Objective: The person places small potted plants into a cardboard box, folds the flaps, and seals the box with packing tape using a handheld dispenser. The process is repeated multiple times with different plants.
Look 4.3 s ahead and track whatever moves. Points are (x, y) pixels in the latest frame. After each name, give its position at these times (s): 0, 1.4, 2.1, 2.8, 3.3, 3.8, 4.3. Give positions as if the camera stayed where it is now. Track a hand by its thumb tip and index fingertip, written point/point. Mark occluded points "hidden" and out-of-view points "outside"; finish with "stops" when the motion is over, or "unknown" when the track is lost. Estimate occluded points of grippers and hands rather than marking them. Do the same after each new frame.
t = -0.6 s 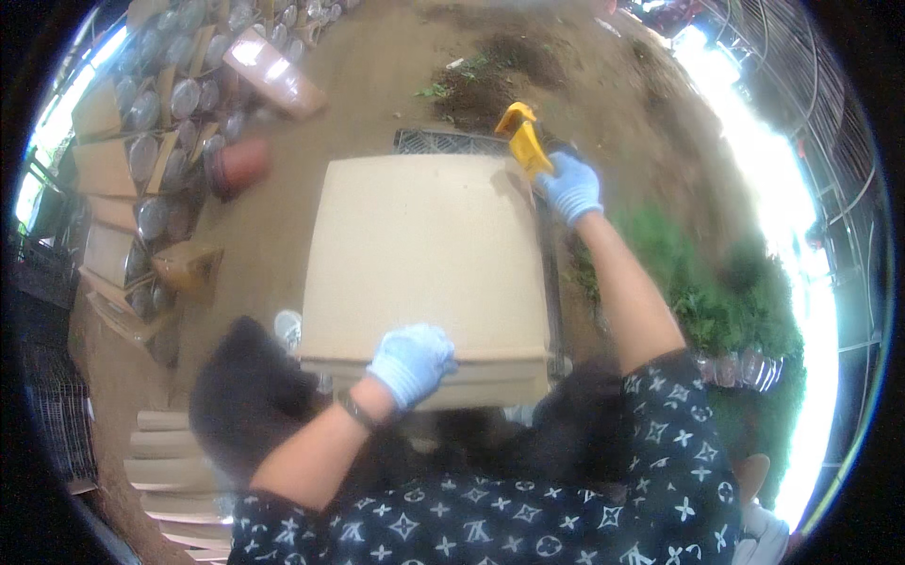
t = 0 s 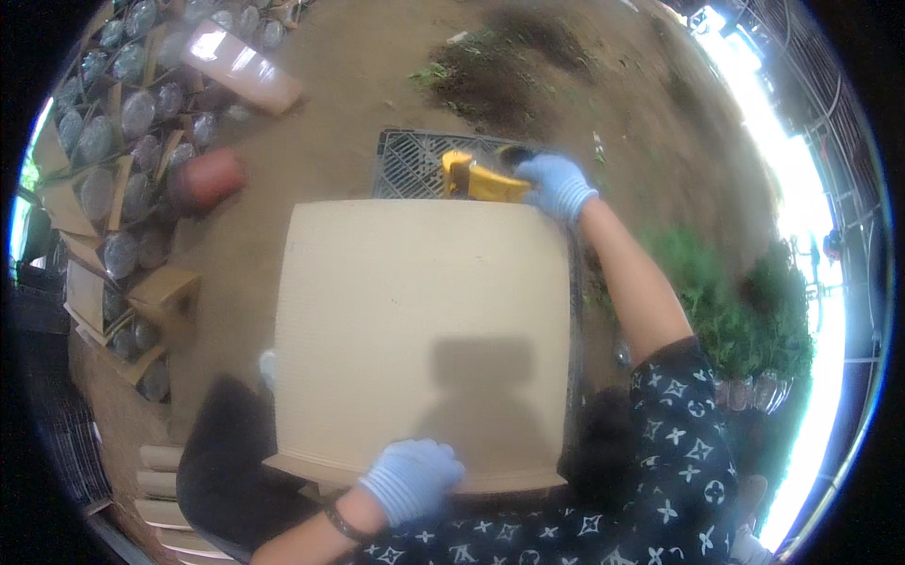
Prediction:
yellow tape dispenser: (486, 177) (513, 144) stops
leafy plant in plastic-wrapped pot: (665, 290) (609, 277) (715, 175) (369, 338) (385, 343) (372, 353) (348, 280)
brown cardboard sheet: (424, 339) (424, 339) (424, 339) (424, 339) (424, 339) (372, 317) (387, 295)
left hand: (442, 483)/(443, 483) (402, 490)/(417, 483) (431, 458)/(433, 449) (478, 447)/(490, 426) (474, 426)/(491, 395) (492, 418)/(482, 408) (501, 345)/(504, 319)
right hand: (525, 193)/(519, 177) (607, 353)/(629, 344) (695, 325)/(692, 279) (493, 456)/(520, 367) (521, 448)/(539, 381) (544, 470)/(529, 402) (514, 391)/(525, 339)

